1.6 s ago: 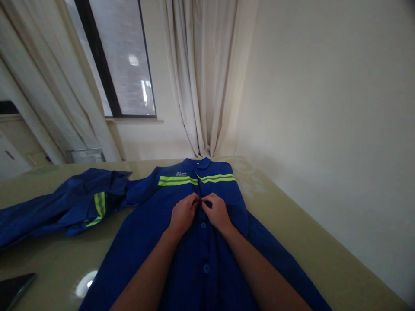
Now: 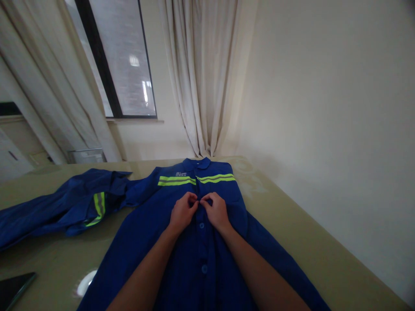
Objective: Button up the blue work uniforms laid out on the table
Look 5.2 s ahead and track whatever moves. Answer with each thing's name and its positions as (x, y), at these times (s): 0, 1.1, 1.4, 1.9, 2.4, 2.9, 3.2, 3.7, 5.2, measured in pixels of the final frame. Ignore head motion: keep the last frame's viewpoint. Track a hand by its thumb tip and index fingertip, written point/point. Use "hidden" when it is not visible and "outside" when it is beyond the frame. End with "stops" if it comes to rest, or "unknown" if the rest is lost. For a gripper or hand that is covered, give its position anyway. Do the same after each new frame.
blue work shirt with reflective stripes: (200, 213) (199, 222) (197, 236) (200, 231) stops
left hand: (196, 202)/(197, 198) (191, 218)/(191, 204) (189, 237)/(190, 218) (194, 202)/(197, 201) (193, 204)/(198, 203) (193, 203)/(196, 203) (192, 201)/(196, 202) (192, 200)/(196, 198) (194, 203)/(198, 199)
right hand: (203, 200)/(201, 201) (206, 213)/(202, 211) (202, 212)/(199, 203) (214, 203)/(207, 198) (197, 202)/(203, 202) (201, 200)/(198, 200) stops

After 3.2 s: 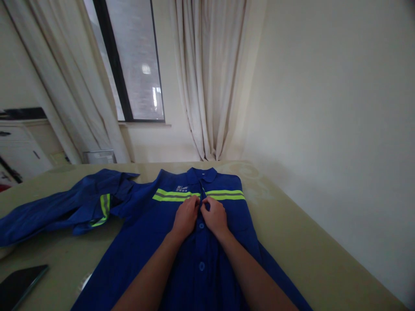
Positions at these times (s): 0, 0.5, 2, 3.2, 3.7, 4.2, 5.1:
blue work shirt with reflective stripes: (202, 236) (201, 235) (200, 236) (206, 259) stops
left hand: (196, 205)/(200, 206) (196, 204)/(199, 202) (198, 207)/(201, 203) (202, 229)/(198, 214) (195, 206)/(193, 204) (198, 198)/(199, 199) (198, 197)/(200, 198)
right hand: (204, 204)/(201, 203) (203, 206)/(200, 204) (204, 204)/(202, 204) (205, 212)/(206, 211) (210, 195)/(207, 198) (205, 200)/(202, 195) (203, 195)/(202, 195)

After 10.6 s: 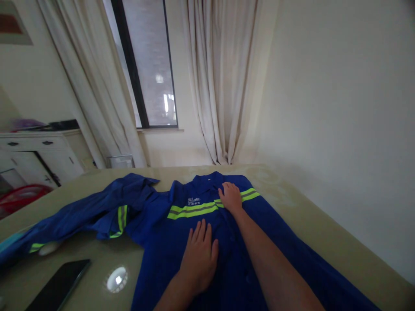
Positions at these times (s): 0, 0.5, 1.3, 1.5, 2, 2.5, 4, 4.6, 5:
blue work shirt with reflective stripes: (227, 249) (230, 244) (231, 248) (231, 251) (225, 242) (218, 238) (221, 238) (221, 242) (226, 251)
left hand: (214, 237)/(210, 221) (214, 223)/(211, 208) (239, 228)/(235, 213) (241, 237)/(231, 218) (242, 238)/(231, 217) (243, 238)/(232, 218) (242, 236)/(232, 218) (241, 237)/(233, 219) (259, 259)/(248, 233)
right hand: (219, 189)/(220, 186) (225, 276)/(220, 237) outside/(203, 292) outside (258, 197)/(257, 197) (252, 179)/(251, 173) (291, 183)/(307, 182) unknown

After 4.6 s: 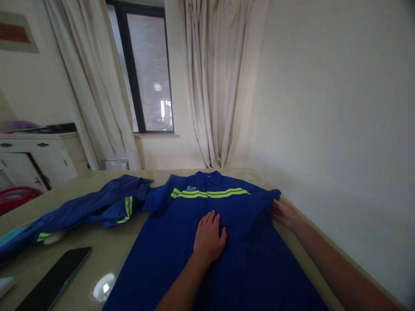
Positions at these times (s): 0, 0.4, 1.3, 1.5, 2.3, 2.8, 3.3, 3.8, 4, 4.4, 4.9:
blue work shirt with reflective stripes: (209, 233) (213, 242) (219, 242) (217, 239) (217, 240) (208, 236) stops
left hand: (226, 228)/(221, 214) (239, 244)/(232, 225) unknown

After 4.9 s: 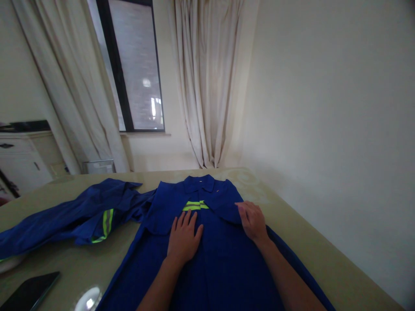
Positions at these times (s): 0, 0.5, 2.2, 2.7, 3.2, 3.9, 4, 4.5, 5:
blue work shirt with reflective stripes: (203, 242) (202, 240) hidden hidden (215, 279) (201, 234) (208, 229) (263, 214) (266, 200)
left hand: (200, 225)/(196, 213) (189, 217)/(179, 210) unknown
right hand: (238, 206)/(232, 206) (220, 217)/(224, 206) unknown

